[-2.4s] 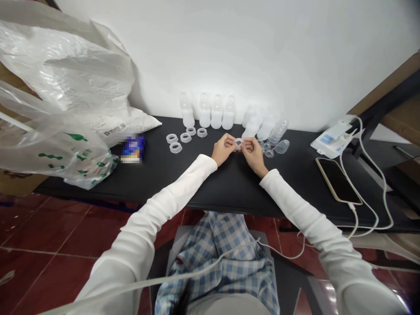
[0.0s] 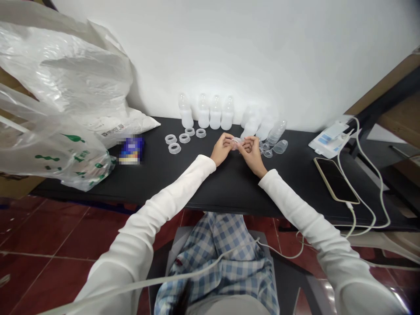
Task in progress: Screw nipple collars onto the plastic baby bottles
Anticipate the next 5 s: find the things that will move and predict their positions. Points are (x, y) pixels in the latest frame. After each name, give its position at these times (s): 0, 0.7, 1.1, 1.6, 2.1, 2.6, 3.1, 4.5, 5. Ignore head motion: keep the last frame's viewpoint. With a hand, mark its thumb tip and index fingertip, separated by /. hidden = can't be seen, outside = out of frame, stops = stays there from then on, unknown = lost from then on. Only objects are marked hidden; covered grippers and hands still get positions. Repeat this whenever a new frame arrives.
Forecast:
translucent collar with nipple: (238, 142) (235, 145) (236, 144) (264, 138) (246, 136) (236, 142) (234, 145) (236, 145) (237, 149)
frosted plastic baby bottle: (249, 129) (249, 129) (249, 129) (249, 129) (217, 138) (220, 140) (218, 143) (221, 142) (222, 144)
left hand: (237, 142)/(233, 141) (238, 146)/(235, 140) (236, 145)/(236, 140) (252, 140)/(243, 129) (218, 146)/(214, 132) (219, 145)/(214, 132) (217, 140)/(212, 138) (220, 141)/(216, 133) (222, 147)/(219, 135)
right hand: (238, 143)/(245, 140) (238, 144)/(238, 142) (240, 143)/(240, 142) (256, 133)/(261, 132) (249, 137)/(251, 135) (238, 147)/(240, 141) (237, 147)/(241, 135) (234, 151)/(237, 141) (234, 155)/(239, 151)

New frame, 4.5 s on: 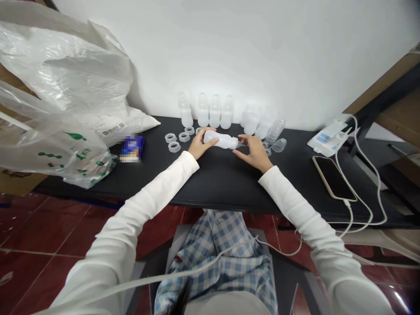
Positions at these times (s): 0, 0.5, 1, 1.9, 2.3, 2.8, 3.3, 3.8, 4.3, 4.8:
translucent collar with nipple: (235, 144) (237, 148) (239, 145) (227, 136) (227, 137) (229, 139) (230, 141) (232, 142) (229, 138) (232, 140)
frosted plastic baby bottle: (220, 140) (222, 142) (223, 142) (212, 134) (212, 135) (213, 136) (215, 138) (217, 139) (213, 136) (217, 140)
clear dome bottle cap: (279, 145) (279, 145) (279, 145) (287, 137) (252, 141) (250, 144) (240, 153) (243, 151) (243, 150) (250, 146)
left hand: (219, 140)/(215, 132) (221, 146)/(219, 133) (222, 152)/(220, 134) (209, 128)/(204, 129) (209, 128)/(206, 131) (208, 128)/(208, 133) (209, 128)/(211, 134) (213, 132)/(213, 135) (210, 128)/(209, 133) (212, 126)/(213, 135)
right hand: (234, 150)/(237, 140) (234, 153)/(238, 150) (236, 150)/(238, 146) (289, 131)/(292, 130) (260, 132)/(256, 132) (256, 135)/(256, 138) (233, 147)/(238, 138) (238, 142)/(236, 141) (241, 140)/(239, 138) (262, 136)/(248, 136)

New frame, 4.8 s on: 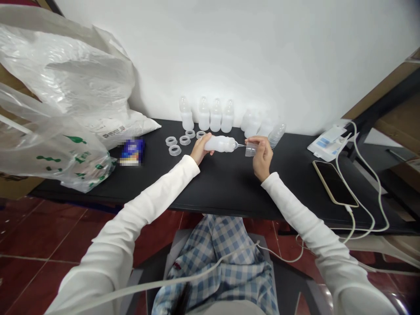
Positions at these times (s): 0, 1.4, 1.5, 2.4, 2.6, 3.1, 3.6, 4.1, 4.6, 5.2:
translucent collar with nipple: (233, 144) (234, 152) (234, 151) (243, 152) (239, 149) (251, 141) (244, 113) (241, 110) stops
frosted plastic baby bottle: (218, 144) (220, 151) (220, 151) (228, 151) (226, 149) (237, 142) (240, 124) (238, 121) stops
clear dome bottle cap: (251, 151) (242, 154) (241, 153) (247, 152) (243, 151) (256, 143) (245, 109) (242, 105) stops
translucent collar ring: (175, 151) (175, 151) (175, 151) (175, 151) (175, 151) (175, 151) (175, 151) (175, 151) (175, 151) (231, 148)
left hand: (213, 130)/(214, 139) (217, 136)/(215, 148) (218, 136)/(215, 148) (230, 160)/(228, 146) (227, 157)/(228, 143) (234, 149)/(232, 137) (241, 132)/(237, 128) (237, 132)/(234, 132) (198, 147)/(195, 139) (232, 155)/(232, 149)
right hand: (263, 140)/(249, 141) (235, 158)/(239, 148) (235, 157)/(238, 148) (246, 140)/(245, 150) (238, 148)/(240, 145) (253, 140)/(250, 137) (247, 146)/(248, 148) (251, 150)/(249, 149) (252, 150)/(249, 146) (251, 142)/(248, 140)

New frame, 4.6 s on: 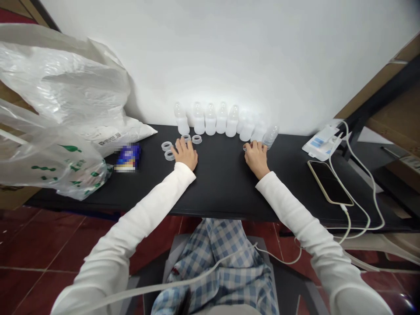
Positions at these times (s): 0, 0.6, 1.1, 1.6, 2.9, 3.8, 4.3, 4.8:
translucent collar ring: (170, 156) (225, 151) (227, 148) (232, 151) stops
clear silicone nipple: (246, 147) (243, 144) (231, 151) (234, 150) (231, 151) (230, 149) (231, 151) (232, 152)
left hand: (194, 151)/(190, 143) (228, 157)/(228, 152) (222, 137)/(222, 145) (232, 143)/(229, 146) (233, 149)/(229, 149) (231, 156)/(225, 149) (233, 148)/(227, 150) (233, 150)/(227, 151)
right hand: (247, 152)/(245, 148) (245, 145)/(242, 143) (235, 150)/(232, 148) (235, 148)/(236, 146) (230, 150)/(233, 152) (228, 153)/(234, 151) (232, 148)/(236, 151) (231, 149)/(236, 152)

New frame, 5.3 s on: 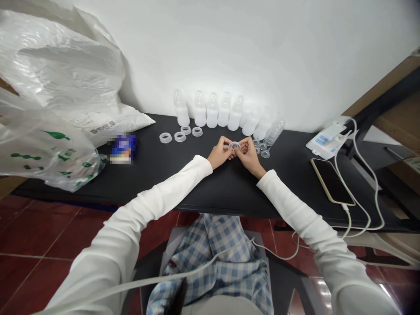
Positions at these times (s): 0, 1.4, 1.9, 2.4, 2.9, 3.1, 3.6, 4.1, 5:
translucent collar ring: (234, 146) (272, 140) (270, 139) (243, 138) (234, 142) (232, 146) (235, 146) (234, 144) (234, 142)
clear silicone nipple: (234, 146) (273, 137) (271, 137) (248, 137) (240, 142) stops
frosted plastic baby bottle: (249, 124) (251, 123) (248, 125) (228, 142) (224, 143) (222, 146) (224, 146) (224, 144) (224, 140)
left hand: (236, 148)/(230, 145) (250, 125)/(249, 111) (249, 131)/(243, 120) (230, 149)/(227, 132) (226, 149)/(228, 137) (225, 151)/(227, 140) (228, 153)/(230, 140) (227, 150)/(232, 137) (226, 145)/(231, 139)
right hand: (232, 146)/(239, 145) (267, 130)/(268, 138) (264, 131)/(266, 136) (248, 135)/(247, 135) (238, 145)/(239, 137) (237, 146)/(235, 142) (240, 143)/(241, 134) (237, 147)/(237, 144) (236, 147)/(236, 143)

